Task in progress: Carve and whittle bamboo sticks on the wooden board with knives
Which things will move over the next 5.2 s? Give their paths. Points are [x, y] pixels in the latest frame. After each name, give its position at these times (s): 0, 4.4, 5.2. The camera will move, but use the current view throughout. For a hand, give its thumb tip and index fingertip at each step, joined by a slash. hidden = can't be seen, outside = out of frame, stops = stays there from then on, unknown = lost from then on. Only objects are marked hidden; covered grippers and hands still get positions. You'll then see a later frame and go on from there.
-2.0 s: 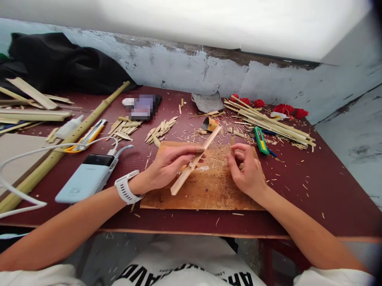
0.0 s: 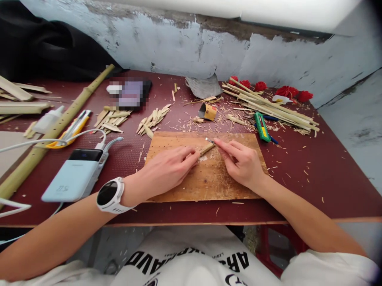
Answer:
short split bamboo strip: [200, 153] [193, 159] [194, 181]
wooden-handled carving knife: [222, 149] [318, 132] [221, 157]
left hand: [194, 164]/[201, 156] [215, 157]/[216, 146] [203, 166]/[208, 143]
right hand: [224, 151]/[214, 140] [274, 139]/[287, 103] [221, 159]/[209, 152]

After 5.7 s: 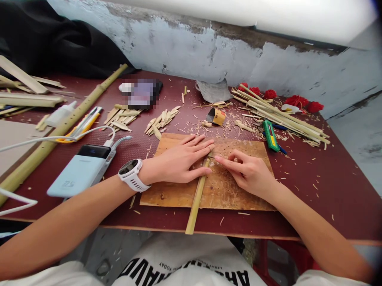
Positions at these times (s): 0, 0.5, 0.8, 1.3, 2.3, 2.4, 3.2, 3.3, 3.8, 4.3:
short split bamboo strip: [199, 189] [199, 190] [200, 189] [199, 184] [207, 157] stops
wooden-handled carving knife: [227, 163] [226, 163] [228, 163] [245, 155] [229, 174] [229, 173] [224, 173] stops
left hand: [211, 173]/[215, 147] [212, 172]/[216, 147] [210, 172]/[216, 147] [211, 181]/[202, 170] [213, 187]/[214, 155] [213, 188]/[215, 154] stops
right hand: [231, 166]/[215, 159] [235, 167]/[215, 160] [234, 168]/[217, 160] [242, 157]/[240, 149] [230, 173]/[219, 166] [230, 174]/[216, 167] [228, 178]/[210, 171] stops

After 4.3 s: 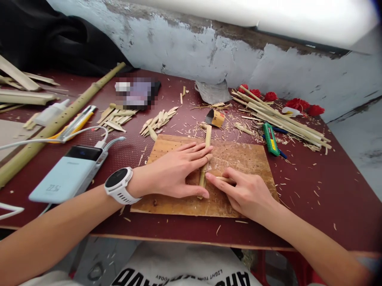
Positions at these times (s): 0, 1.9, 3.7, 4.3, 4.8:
smartphone with lit screen: [140, 94] [179, 95] [177, 98] stops
black smartphone with dark screen: [155, 89] [155, 89] hidden [152, 92] [145, 95]
left hand: [209, 199]/[214, 157] [200, 106]/[163, 86] unknown

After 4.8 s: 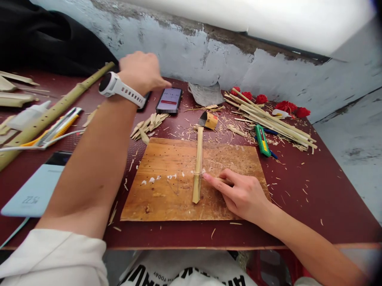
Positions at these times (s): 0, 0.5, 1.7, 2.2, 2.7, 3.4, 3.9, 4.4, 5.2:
short split bamboo strip: [198, 164] [198, 168] [197, 163] [195, 187] [193, 188] [201, 195] [199, 199] [193, 204] [193, 204]
wooden-handled carving knife: [220, 181] [221, 181] [233, 166] [230, 166] [225, 172] [224, 172] [224, 171] [220, 172] [220, 170]
left hand: [189, 89]/[167, 80] [205, 160]/[214, 151] [196, 167]/[186, 168] [204, 174]/[208, 154] [204, 173]/[213, 158] [206, 190]/[209, 160] [205, 193]/[204, 160] [204, 199]/[205, 154] [204, 198]/[205, 155]
right hand: [226, 186]/[205, 176] [222, 186]/[204, 176] [235, 173]/[222, 155] [231, 171]/[217, 158] [227, 176]/[211, 168] [228, 177]/[211, 168] [228, 176]/[210, 166] [223, 177]/[205, 169] [221, 174]/[204, 167]

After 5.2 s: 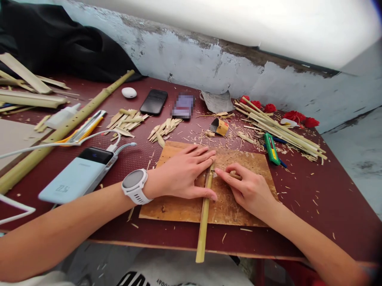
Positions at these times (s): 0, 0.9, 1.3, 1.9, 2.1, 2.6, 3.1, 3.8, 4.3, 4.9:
short split bamboo strip: [206, 207] [205, 208] [205, 208] [205, 208] [205, 206] [204, 208] [205, 207] [204, 209] [228, 199] [222, 158]
wooden-handled carving knife: [231, 176] [230, 175] [232, 175] [232, 176] [232, 175] [233, 175] [232, 177] [236, 172] [245, 171] [245, 169]
left hand: [217, 202]/[217, 160] [218, 200]/[219, 158] [217, 201]/[218, 158] [217, 201]/[218, 158] [217, 201]/[218, 159] [217, 203]/[218, 158] [216, 204]/[220, 159] [214, 198]/[219, 158] [209, 177]/[212, 167] [209, 169]/[197, 169]
right hand: [232, 179]/[216, 172] [238, 181]/[217, 171] [238, 181]/[219, 172] [235, 179]/[218, 171] [236, 179]/[218, 172] [234, 179]/[218, 172] [236, 180]/[219, 172] [236, 176]/[227, 166] [238, 171]/[239, 166] [243, 173]/[239, 171]

